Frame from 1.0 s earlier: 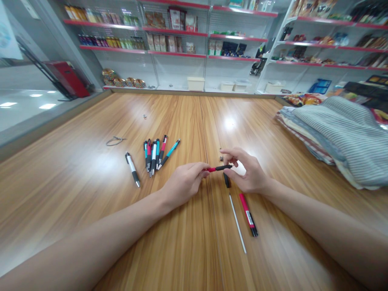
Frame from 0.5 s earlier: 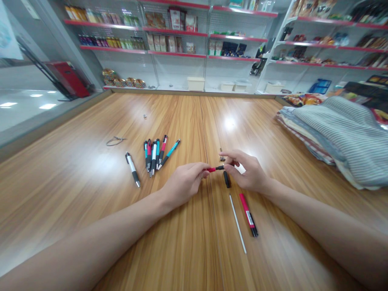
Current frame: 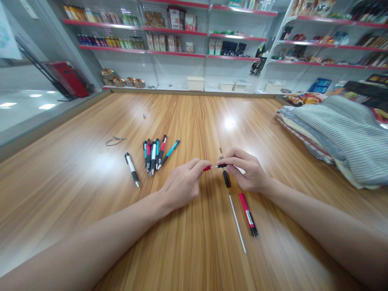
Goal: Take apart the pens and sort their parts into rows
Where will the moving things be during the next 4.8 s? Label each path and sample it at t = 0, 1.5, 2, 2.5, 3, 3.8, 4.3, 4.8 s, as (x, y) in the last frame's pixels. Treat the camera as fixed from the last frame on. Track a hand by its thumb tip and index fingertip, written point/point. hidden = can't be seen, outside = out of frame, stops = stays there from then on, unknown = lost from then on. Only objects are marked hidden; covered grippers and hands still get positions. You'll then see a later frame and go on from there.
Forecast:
black pen grip: (222, 165) (238, 159) (244, 157) (242, 155) (240, 150) (240, 155) (241, 154) (234, 166)
left hand: (199, 175)/(211, 167) (202, 170)/(202, 174) stops
right hand: (229, 168)/(218, 163) (227, 159)/(227, 157) (239, 160)/(236, 161) (235, 158)/(233, 158) (233, 153)/(233, 156) (232, 155)/(233, 147) (232, 155)/(231, 154) (232, 159)/(230, 161)

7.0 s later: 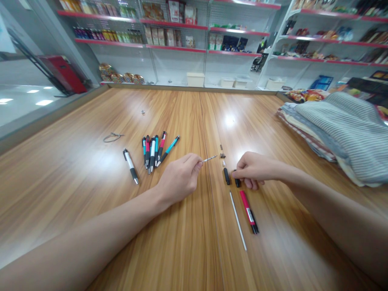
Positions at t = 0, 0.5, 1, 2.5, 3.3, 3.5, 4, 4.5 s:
right hand: (234, 177)/(246, 185) (234, 174)/(244, 180) (232, 174)/(243, 180) (233, 175)/(239, 181) stops

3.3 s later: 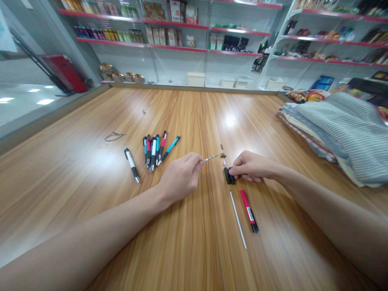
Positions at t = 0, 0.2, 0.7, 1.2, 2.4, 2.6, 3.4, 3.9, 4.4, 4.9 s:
white ink refill: (209, 158) (209, 158) (209, 159) (209, 158) (215, 167) (214, 163) stops
small metal spring: (215, 156) (215, 156) (215, 156) (215, 157) hidden hidden (231, 149) (229, 150) stops
left hand: (201, 164)/(203, 169) (202, 164)/(202, 169) (201, 164)/(203, 168) (202, 165)/(202, 169) (208, 172)/(209, 174) (206, 169)/(206, 173) (204, 167)/(205, 171) stops
right hand: (231, 173)/(238, 180) (231, 173)/(238, 180) (232, 173)/(239, 180) (233, 173)/(238, 179) (226, 169)/(223, 167) (232, 156)/(230, 155) (235, 146)/(234, 148) (232, 149)/(235, 153) stops

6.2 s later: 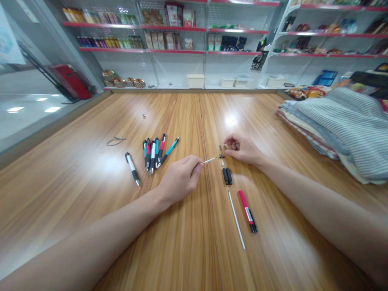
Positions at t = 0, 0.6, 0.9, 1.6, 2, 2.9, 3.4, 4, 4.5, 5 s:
white ink refill: (209, 161) (208, 160) (208, 160) (208, 160) (208, 160) (209, 161) (213, 164) (216, 157) (220, 153) (226, 193)
right hand: (226, 151)/(225, 144) (225, 150)/(225, 143) (224, 149)/(224, 143) (225, 149)/(222, 143) (226, 149)/(221, 143) (230, 153)/(227, 146) (219, 169)/(214, 163) (230, 152)/(227, 155) (235, 144)/(235, 148) (230, 175)/(230, 176)

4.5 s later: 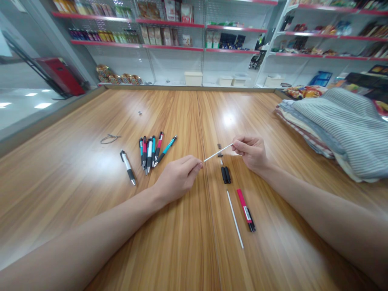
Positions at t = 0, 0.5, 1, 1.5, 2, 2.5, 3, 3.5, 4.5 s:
white ink refill: (218, 152) (224, 192) (223, 220) (220, 223) (225, 222) (228, 224) (230, 221) stops
left hand: (200, 167)/(202, 171) (200, 167)/(202, 171) (200, 167)/(201, 170) (200, 167)/(201, 170) (200, 167)/(201, 171) (200, 167)/(201, 170) (200, 168)/(201, 171) (201, 167)/(201, 170) (202, 181)/(200, 147)
right hand: (234, 143)/(233, 147) (228, 174)/(228, 174) (221, 195)/(221, 193) (222, 211)/(217, 221) (227, 209)/(222, 219) (230, 209)/(226, 219) (232, 207)/(228, 217) (233, 206)/(227, 217) (230, 139)/(227, 146)

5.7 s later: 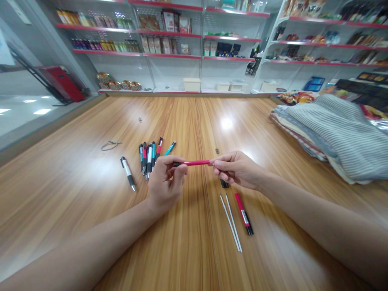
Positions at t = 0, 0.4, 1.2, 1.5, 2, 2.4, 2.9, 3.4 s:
red pen barrel: (193, 163) (191, 155) stops
small clear pen connector: (211, 162) (226, 147) (229, 161) (225, 162) (226, 163) (224, 166) (222, 167) (221, 168)
left hand: (184, 167)/(180, 161) (185, 156)/(183, 156) (188, 155)/(186, 158) stops
right hand: (216, 164)/(212, 168) (231, 141)/(230, 144) (230, 157)/(231, 160) (228, 158)/(229, 160) (231, 161)/(229, 162) (231, 167)/(225, 166) (227, 168)/(223, 167) (226, 168)/(222, 169)

